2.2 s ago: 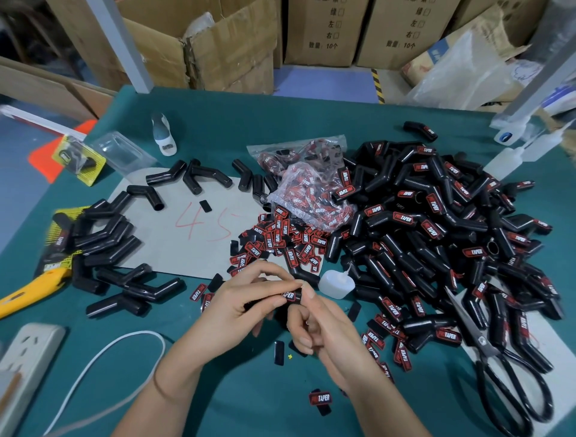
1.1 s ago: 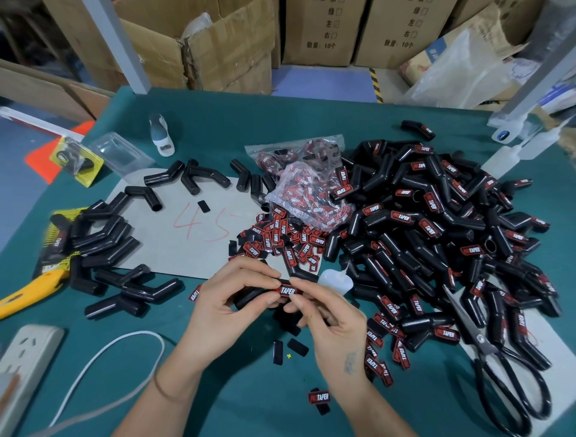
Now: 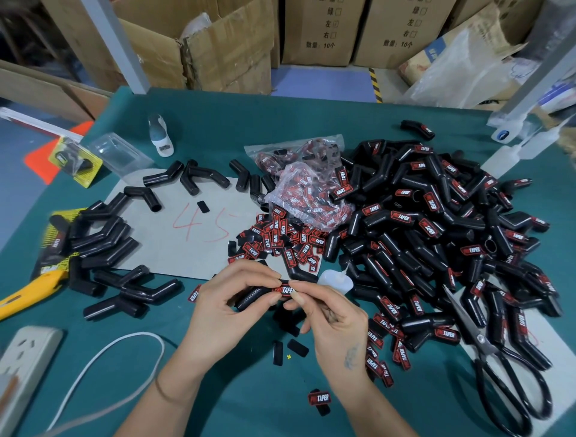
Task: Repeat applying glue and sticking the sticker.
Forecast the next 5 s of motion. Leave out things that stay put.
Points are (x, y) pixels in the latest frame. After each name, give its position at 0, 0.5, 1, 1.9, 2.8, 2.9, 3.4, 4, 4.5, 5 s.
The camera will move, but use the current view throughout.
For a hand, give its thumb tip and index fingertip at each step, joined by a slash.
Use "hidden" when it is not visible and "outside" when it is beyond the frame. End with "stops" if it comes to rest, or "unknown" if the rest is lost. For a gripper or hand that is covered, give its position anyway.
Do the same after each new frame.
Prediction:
black elbow pipe fitting with red sticker: (265, 292) (266, 291) (267, 292) (282, 298) (289, 293) (278, 294) (280, 296) (292, 290) (297, 289) (292, 294)
left hand: (276, 291)/(277, 282) (276, 291)/(277, 283) (275, 291)/(278, 284) (282, 302)/(280, 280) (283, 299)/(282, 294) (282, 298)/(270, 286) (286, 302)/(288, 281) (281, 290)/(296, 274) (289, 296)/(301, 268) (287, 305)/(304, 277)
right hand: (298, 291)/(294, 278) (298, 290)/(293, 278) (298, 292)/(294, 279) (291, 300)/(304, 268) (301, 297)/(305, 266) (295, 301)/(305, 266) (291, 297)/(305, 264) (288, 301)/(304, 262) (302, 295)/(312, 260) (302, 297)/(307, 263)

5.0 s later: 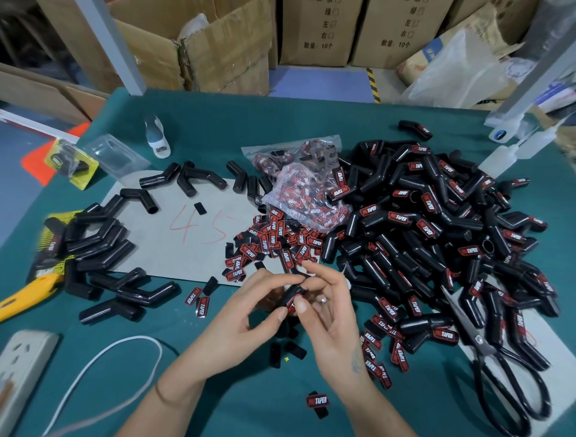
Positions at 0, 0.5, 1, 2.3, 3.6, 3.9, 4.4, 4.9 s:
left hand: (285, 307)/(301, 279) (277, 311)/(283, 290) (268, 293)/(270, 295) (271, 303)/(278, 300) (278, 305)/(281, 301) stops
right hand: (299, 299)/(304, 265) (286, 306)/(290, 278) (283, 309)/(285, 287) (281, 312)/(289, 285) (285, 310)/(295, 283) stops

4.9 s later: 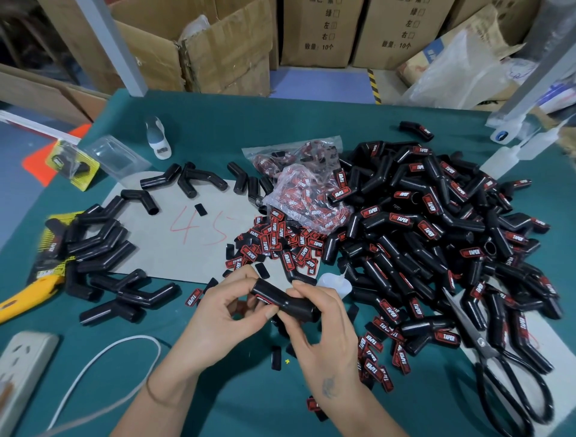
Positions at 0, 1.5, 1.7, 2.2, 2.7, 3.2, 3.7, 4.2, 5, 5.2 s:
black elbow pipe fitting with red sticker: (284, 302) (285, 301) (285, 301) (282, 302) (278, 303) (276, 306) (278, 306) (280, 310) (276, 312) (284, 304)
left hand: (276, 306)/(281, 302) (275, 305)/(282, 302) (272, 295)/(271, 300) (257, 288)/(263, 299) (257, 288)/(256, 301) (254, 288)/(252, 304) (245, 285)/(259, 291) (261, 294)/(259, 303) (263, 294)/(269, 304) (251, 284)/(264, 279)
right hand: (284, 310)/(298, 284) (285, 308)/(301, 281) (282, 311)/(297, 284) (280, 315)/(290, 299) (278, 313)/(286, 302) (271, 318)/(284, 306) (273, 320)/(288, 304) (271, 319)/(287, 307) (271, 317)/(284, 303) (278, 315)/(292, 300)

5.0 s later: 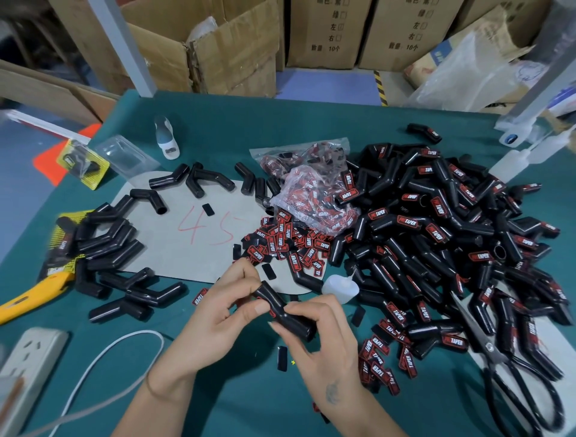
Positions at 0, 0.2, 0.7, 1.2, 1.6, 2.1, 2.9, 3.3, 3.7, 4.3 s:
left hand: (271, 295)/(277, 305) (260, 284)/(272, 280) (266, 291)/(267, 297) (261, 292)/(263, 297) (269, 293)/(267, 301) (280, 310)/(277, 309) (266, 296)/(264, 306) (279, 304)/(275, 314) stops
right hand: (279, 318)/(291, 304) (285, 316)/(300, 301) (296, 307)/(285, 304) (276, 324)/(289, 307) (277, 323)/(293, 304) (281, 320)/(293, 304) (289, 317)/(286, 296) stops

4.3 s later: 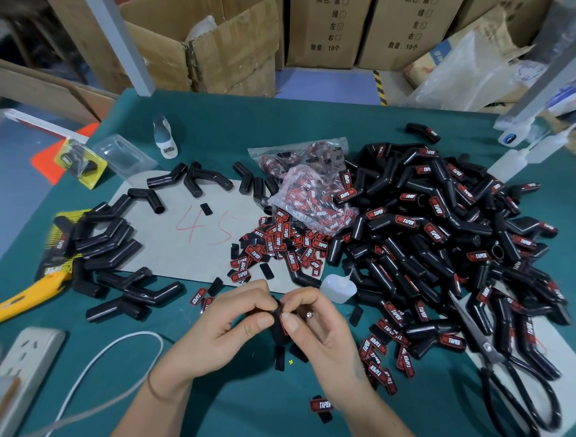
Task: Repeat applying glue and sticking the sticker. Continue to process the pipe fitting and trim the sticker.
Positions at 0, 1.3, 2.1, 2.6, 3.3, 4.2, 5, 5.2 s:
black elbow pipe fitting with red sticker: (278, 323) (331, 305) (413, 245) (406, 247) hidden hidden hidden hidden
plain black elbow pipe fitting: (258, 188) (258, 188) (244, 230) (238, 247) (238, 257) (253, 266) stops
white plastic glue bottle: (338, 287) (338, 287) (338, 287) (338, 287) (337, 288) (357, 278) (369, 274) (363, 276)
left hand: (274, 303)/(275, 315) (233, 274)/(256, 250) (262, 185)/(259, 174) (229, 225)/(219, 226) (241, 265)/(244, 243) (249, 265)/(257, 237) (249, 264)/(264, 253) (249, 267)/(264, 256)
right hand: (287, 313)/(288, 311) (328, 309)/(340, 291) (414, 255)/(420, 237) (412, 258)/(407, 240) (338, 294)/(331, 277) (357, 275)/(352, 260) (369, 279)/(365, 267) (362, 281)/(358, 264)

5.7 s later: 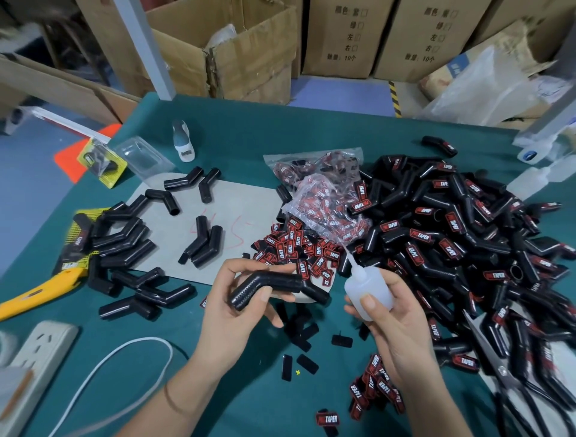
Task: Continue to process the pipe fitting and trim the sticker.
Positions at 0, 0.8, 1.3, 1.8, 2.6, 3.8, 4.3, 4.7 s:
plain black elbow pipe fitting: (264, 282) (293, 323) (282, 318) (334, 369) (359, 371) (350, 393) (343, 384) (333, 376)
white plastic glue bottle: (368, 291) (348, 310) (347, 300) (349, 304) (354, 306) stops
black-handled scissors: (505, 378) (505, 378) (505, 378) (505, 378) (500, 387) outside (409, 432) (451, 408)
left hand: (264, 284)/(264, 271) (310, 319)/(299, 300) (307, 316)/(308, 299) (360, 364)/(369, 352) (383, 379)/(380, 356) (370, 386)/(357, 355) (365, 377)/(348, 344) (359, 370)/(343, 338)
right hand: (361, 293)/(362, 272) (321, 315)/(335, 289) (327, 302)/(336, 291) (348, 325)/(351, 277) outside/(532, 390) outside/(414, 419) outside/(413, 420) (446, 430)/(455, 401)

